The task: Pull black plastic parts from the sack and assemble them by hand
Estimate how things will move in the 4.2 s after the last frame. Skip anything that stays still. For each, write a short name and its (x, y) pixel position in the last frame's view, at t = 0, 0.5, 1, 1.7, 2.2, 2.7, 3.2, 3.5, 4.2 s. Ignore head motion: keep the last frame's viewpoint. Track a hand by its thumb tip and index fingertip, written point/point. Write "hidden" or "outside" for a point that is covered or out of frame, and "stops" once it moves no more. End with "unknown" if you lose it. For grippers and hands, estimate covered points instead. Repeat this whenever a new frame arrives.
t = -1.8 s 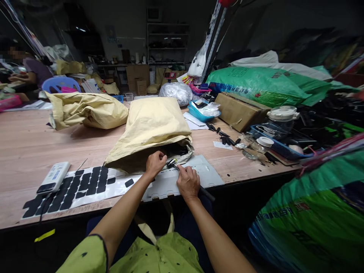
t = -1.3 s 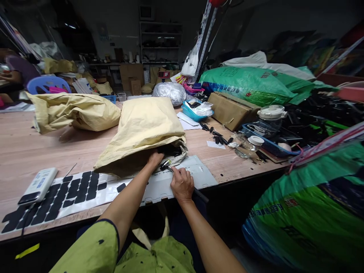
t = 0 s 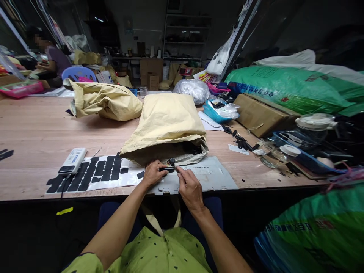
small hammer with black handle: (177, 171) (181, 169) (190, 161) (188, 163) (189, 162) (189, 162) (189, 162) (189, 163) (181, 173)
slim black plastic part: (167, 169) (167, 169) (166, 168) (169, 181) hidden hidden hidden hidden hidden
left hand: (167, 171)/(168, 167) (167, 171)/(169, 166) (167, 169)/(168, 167) (168, 179)/(167, 184) (173, 183)/(172, 181) (182, 138)/(182, 134) (178, 148)/(176, 144) (167, 172)/(167, 169) (167, 175)/(169, 170)
right hand: (180, 174)/(176, 167) (185, 174)/(180, 166) (193, 164)/(188, 158) (190, 165)/(187, 159) (190, 165)/(187, 158) (191, 165)/(188, 159) (191, 165)/(187, 158) (190, 164)/(188, 158) (183, 177)/(179, 168)

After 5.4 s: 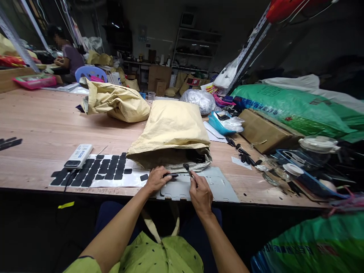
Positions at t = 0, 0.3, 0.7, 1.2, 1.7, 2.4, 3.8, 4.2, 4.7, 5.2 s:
small hammer with black handle: (191, 174) (188, 173) (189, 174) (189, 173) (189, 173) (189, 174) (188, 175) (180, 178) (183, 181) (195, 172)
slim black plastic part: (171, 175) (167, 169) (165, 168) (170, 185) hidden hidden hidden hidden hidden hidden
left hand: (170, 175)/(171, 176) (164, 165)/(166, 176) (163, 164)/(164, 176) (170, 182)/(164, 190) (167, 217)/(165, 211) (191, 163)/(192, 164) (170, 179)/(170, 174) stops
right hand: (193, 179)/(190, 171) (191, 176)/(189, 170) (190, 176)/(189, 171) (190, 176)/(189, 172) (190, 176)/(189, 172) (190, 176)/(189, 171) (189, 178)/(186, 171) (183, 184)/(177, 174) (187, 185)/(181, 174) (198, 175)/(194, 168)

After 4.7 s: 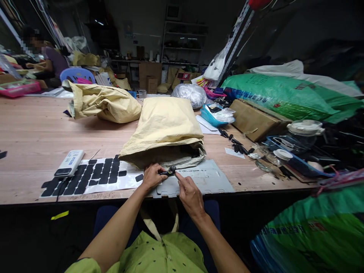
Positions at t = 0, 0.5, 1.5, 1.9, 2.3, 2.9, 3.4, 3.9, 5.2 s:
small hammer with black handle: (178, 177) (190, 167) (190, 166) (190, 166) (190, 167) (188, 169) (176, 178) (180, 177) (189, 166)
slim black plastic part: (166, 173) (168, 173) (168, 187) hidden hidden hidden hidden hidden hidden
slim black plastic part: hidden hidden hidden hidden (172, 156) (167, 173) (165, 174) (166, 174) (164, 205)
left hand: (166, 176)/(165, 172) (166, 175)/(166, 173) (172, 188)/(172, 185) (181, 140)/(181, 138) (173, 159)/(172, 157) (167, 177)/(167, 173) (166, 176)/(167, 173) (167, 176)/(167, 173) (165, 208)/(165, 203)
right hand: (182, 181)/(176, 171) (194, 170)/(189, 163) (193, 170)/(189, 163) (193, 170)/(190, 163) (193, 170)/(190, 164) (190, 172)/(186, 163) (179, 181)/(174, 172) (183, 182)/(178, 172) (192, 169)/(188, 162)

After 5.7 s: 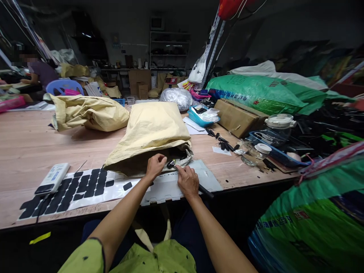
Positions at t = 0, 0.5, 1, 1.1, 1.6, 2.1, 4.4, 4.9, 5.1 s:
small hammer with black handle: (177, 169) (178, 169) (179, 168) (179, 169) (165, 187) (173, 181) (180, 170) stops
right hand: (181, 172)/(176, 165) (181, 172)/(177, 165) (182, 172)/(177, 165) (181, 173)/(177, 165) (170, 189)/(163, 180) (178, 185)/(171, 176) (182, 173)/(180, 167) stops

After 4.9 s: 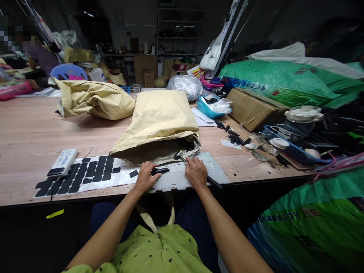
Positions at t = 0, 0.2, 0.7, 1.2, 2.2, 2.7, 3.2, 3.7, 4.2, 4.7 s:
small hammer with black handle: (185, 160) (185, 161) (169, 173) (170, 174) (183, 161) (182, 160) (182, 160) (181, 161) (168, 170) (170, 170)
left hand: (160, 173)/(159, 166) (159, 173)/(159, 169) (159, 173)/(160, 170) (159, 173)/(159, 169) (157, 209)/(159, 204) unknown
right hand: (187, 163)/(186, 158) (187, 164)/(184, 159) (170, 178)/(165, 168) (175, 178)/(169, 168) (185, 163)/(181, 157) (185, 164)/(182, 157) (186, 164)/(182, 157) (184, 164)/(180, 157) (170, 174)/(165, 165) (175, 173)/(169, 164)

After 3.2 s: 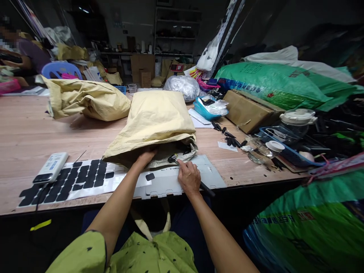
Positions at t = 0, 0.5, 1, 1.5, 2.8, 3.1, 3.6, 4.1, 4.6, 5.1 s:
small hammer with black handle: (179, 164) (177, 165) (163, 175) (165, 175) (178, 162) (179, 161) (178, 162) (178, 162) (163, 173) (165, 176)
slim black plastic part: hidden hidden hidden hidden hidden hidden (172, 150) (155, 170) stops
left hand: (157, 152)/(156, 150) (153, 174)/(154, 169) (154, 173)/(156, 169) (154, 173)/(156, 168) (160, 182)/(161, 182) (180, 150)/(181, 147) (171, 155)/(170, 152) (155, 174)/(154, 169) stops
right hand: (182, 167)/(178, 160) (180, 168)/(176, 161) (166, 179)/(160, 170) (171, 178)/(165, 168) (181, 165)/(177, 158) (182, 166)/(177, 159) (181, 165)/(177, 158) (181, 164)/(177, 158) (165, 177)/(160, 168) (170, 178)/(164, 169)

